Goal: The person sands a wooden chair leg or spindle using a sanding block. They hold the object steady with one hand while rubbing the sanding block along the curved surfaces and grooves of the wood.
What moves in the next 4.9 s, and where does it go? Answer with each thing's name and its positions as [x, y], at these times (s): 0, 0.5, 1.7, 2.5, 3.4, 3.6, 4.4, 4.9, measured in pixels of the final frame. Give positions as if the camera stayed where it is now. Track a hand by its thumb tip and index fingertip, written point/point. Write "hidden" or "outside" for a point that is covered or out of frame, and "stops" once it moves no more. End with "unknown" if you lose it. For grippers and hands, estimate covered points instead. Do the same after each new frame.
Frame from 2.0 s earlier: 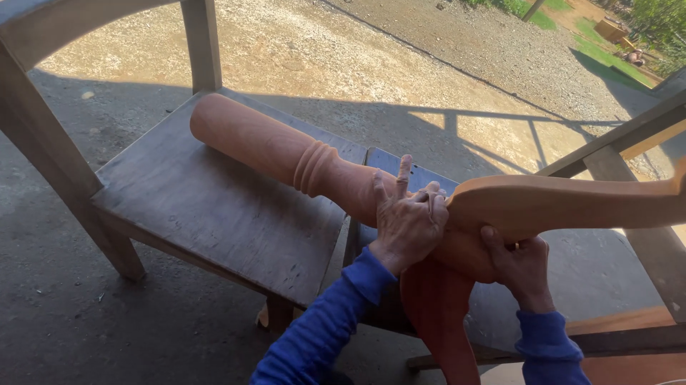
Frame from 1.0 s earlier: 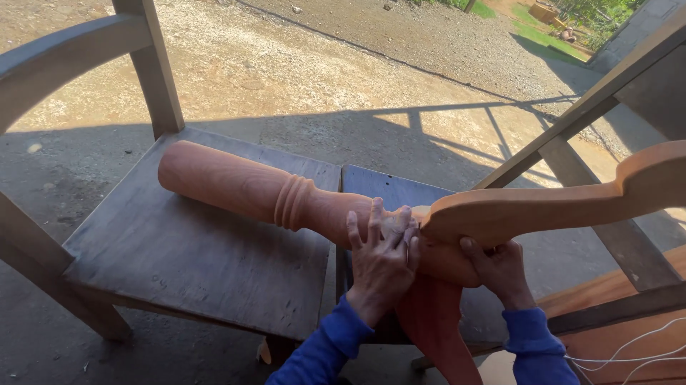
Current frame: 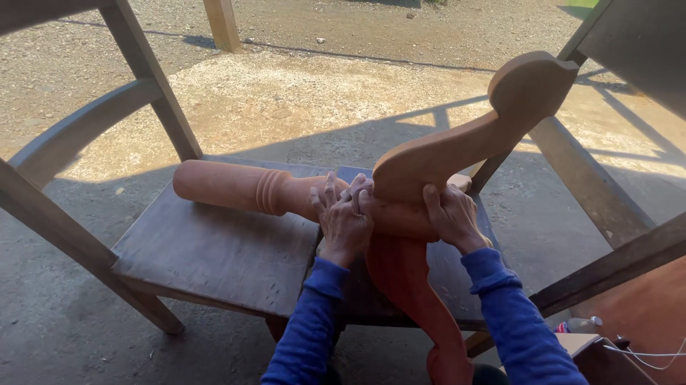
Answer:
turned wooden pedestal with three curved legs: [394, 209] [396, 209] [428, 200] [421, 205] [420, 207] [385, 197] [412, 195] [409, 195]
folded piece of reddish sandpaper: [348, 195] [357, 175] [403, 157] [386, 161] [386, 158] [395, 174] [425, 229] [461, 227]
left hand: [367, 188]/[369, 176] [370, 177]/[372, 172] [416, 162]/[404, 142] [403, 163]/[394, 142] [404, 159]/[397, 139] [456, 150]/[449, 120] [427, 224]/[427, 205] [465, 220]/[469, 202]
right hand: [427, 184]/[427, 180] [428, 184]/[427, 187] [450, 180]/[444, 184] [448, 187]/[445, 191] [447, 190]/[444, 188] [447, 188]/[444, 184] [467, 185]/[454, 179] [487, 185]/[458, 178]

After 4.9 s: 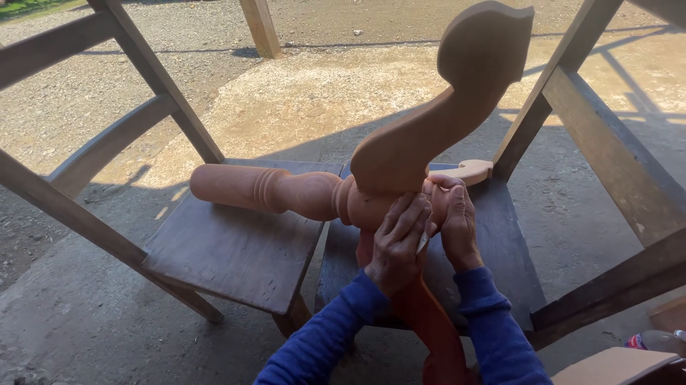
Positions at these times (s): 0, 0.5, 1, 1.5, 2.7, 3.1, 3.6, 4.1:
turned wooden pedestal with three curved legs: [377, 201] [353, 206] [372, 193] [378, 202] stops
folded piece of reddish sandpaper: [423, 237] [404, 228] [520, 213] [430, 179] [434, 191] [432, 192] [430, 194] [427, 196]
left hand: [429, 229]/[431, 209] [384, 215]/[409, 211] [384, 204]/[381, 191] [355, 148]/[361, 155] [355, 154]/[358, 159] stops
right hand: [463, 187]/[434, 179] [457, 233]/[447, 185] [527, 206]/[514, 189] [450, 165]/[430, 196] [454, 196]/[434, 183] [461, 205]/[455, 184] [447, 245]/[450, 216] [422, 190]/[425, 178]

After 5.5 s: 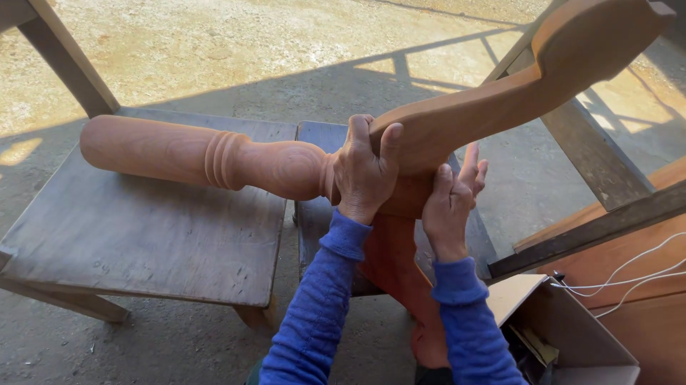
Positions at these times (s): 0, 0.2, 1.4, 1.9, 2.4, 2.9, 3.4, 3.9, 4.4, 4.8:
turned wooden pedestal with three curved legs: [403, 187] [402, 185] [439, 174] [450, 181] [479, 201] [454, 200] [451, 195] [449, 189] [437, 180] [433, 186]
folded piece of reddish sandpaper: hidden [442, 178] [439, 160] [502, 186] [511, 241] [434, 201] [414, 193] [403, 190] [480, 204] [460, 213]
left hand: [397, 126]/[374, 123] [400, 127]/[375, 126] [426, 120]/[402, 118] [432, 125]/[411, 124] [509, 253]/[477, 229] [433, 201]/[427, 188] [422, 194]/[419, 179] [407, 193]/[403, 180] [461, 210]/[470, 187] [445, 218]/[452, 198]
right hand: [446, 167]/[459, 146] [443, 178]/[445, 158] [451, 154]/[429, 161] [508, 192]/[482, 177] [530, 218]/[505, 232] [501, 195]/[496, 165] [498, 186]/[491, 169] [499, 180]/[491, 164] [491, 168]/[492, 163] [487, 171]/[486, 167]

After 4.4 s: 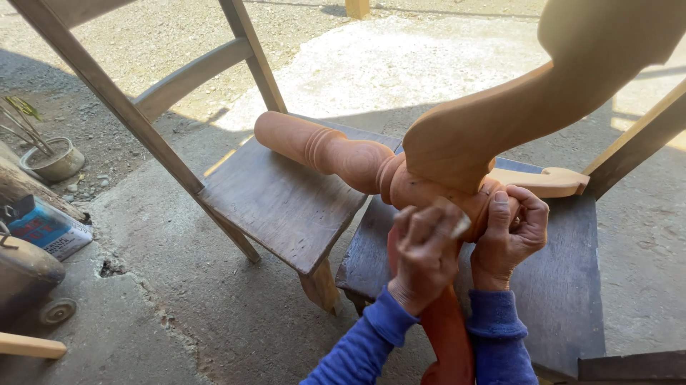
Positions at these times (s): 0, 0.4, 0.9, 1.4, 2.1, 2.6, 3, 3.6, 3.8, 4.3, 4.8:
turned wooden pedestal with three curved legs: [427, 188] [421, 192] [415, 197] [412, 193] [413, 192] [414, 191] [405, 192] [394, 196] stops
folded piece of reddish sandpaper: [454, 219] [442, 226] [396, 215] [384, 194] [368, 165] [372, 163] [375, 160] hidden hidden hidden [356, 171]
left hand: [436, 220]/[441, 197] [428, 227]/[432, 207] [402, 229]/[406, 211] [407, 249]/[423, 238] [372, 165]/[370, 159] [394, 137]/[383, 153] [379, 158]/[372, 165] [396, 145]/[384, 157] [407, 141]/[406, 148] [391, 150]/[385, 157] [352, 173]/[350, 181]
right hand: [504, 194]/[511, 191] [497, 196]/[503, 194] [491, 200]/[498, 195] [487, 201]/[495, 196] [460, 191]/[483, 182] [448, 191]/[473, 179] [445, 193]/[468, 184] [440, 196]/[460, 186] [444, 195]/[463, 187] [442, 195]/[461, 190] [448, 201]/[465, 193]

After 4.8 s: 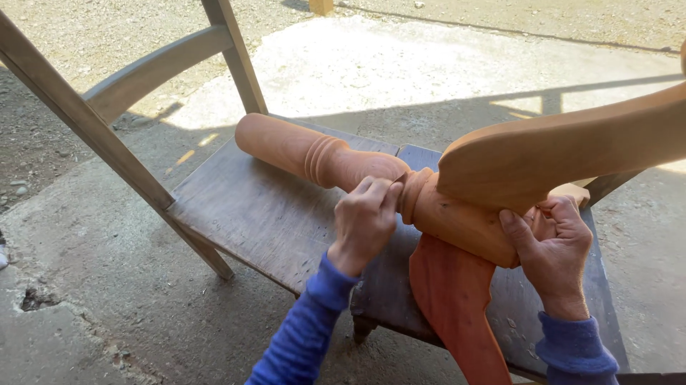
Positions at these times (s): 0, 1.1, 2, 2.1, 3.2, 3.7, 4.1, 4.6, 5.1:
turned wooden pedestal with three curved legs: [450, 214] [448, 212] [453, 213] [450, 213] [467, 208] [487, 204] [458, 199] [461, 192] [456, 190]
folded piece of reddish sandpaper: [400, 182] [388, 182] [400, 180] [401, 180] [413, 208] [478, 241] [457, 239] [464, 252] [466, 239]
left hand: [397, 184]/[391, 192] [390, 189]/[389, 186] [413, 159]/[406, 160] [405, 175]/[396, 182] [421, 210]/[415, 214] [473, 251]/[475, 235] [452, 260]/[465, 236] [447, 287]/[464, 246] [455, 268]/[471, 237]
right hand: [506, 215]/[523, 205] [506, 214]/[521, 206] [508, 213]/[526, 203] [507, 213]/[524, 206] [520, 200]/[538, 193] [556, 299]/[585, 269] [494, 380]/[474, 380] [521, 343]/[463, 345] [511, 335]/[448, 342]

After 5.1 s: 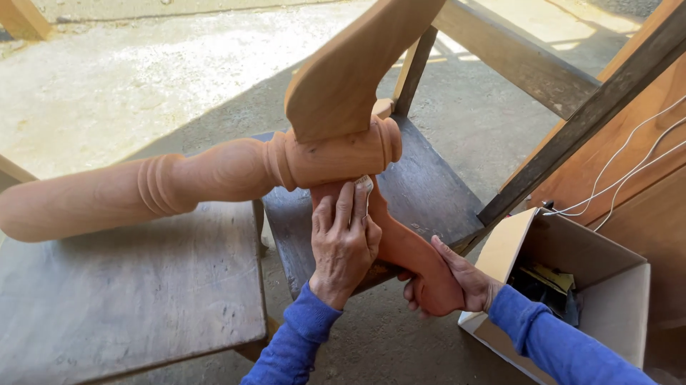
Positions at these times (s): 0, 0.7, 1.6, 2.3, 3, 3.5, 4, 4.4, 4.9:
turned wooden pedestal with three curved legs: [328, 154] [351, 149] [355, 146] [362, 143] [369, 142] [374, 143] [377, 141] [366, 141] [363, 142]
folded piece of reddish sandpaper: [363, 187] hidden hidden hidden [417, 189] [433, 194] [438, 189] [431, 189] [397, 178]
left hand: [372, 217]/[366, 183] [422, 208]/[414, 182] [464, 254]/[449, 231] [452, 223]/[437, 201] [426, 198]/[417, 179] [435, 203]/[434, 182] [437, 199]/[440, 176] [440, 182]/[424, 161] [410, 190]/[399, 172]
right hand: [437, 235]/[403, 278] [459, 236]/[423, 271] [461, 238]/[426, 252] [467, 237]/[434, 269] [471, 235]/[432, 259] [473, 235]/[440, 265] [475, 235]/[445, 269] [468, 233]/[431, 258] [467, 233]/[429, 255]

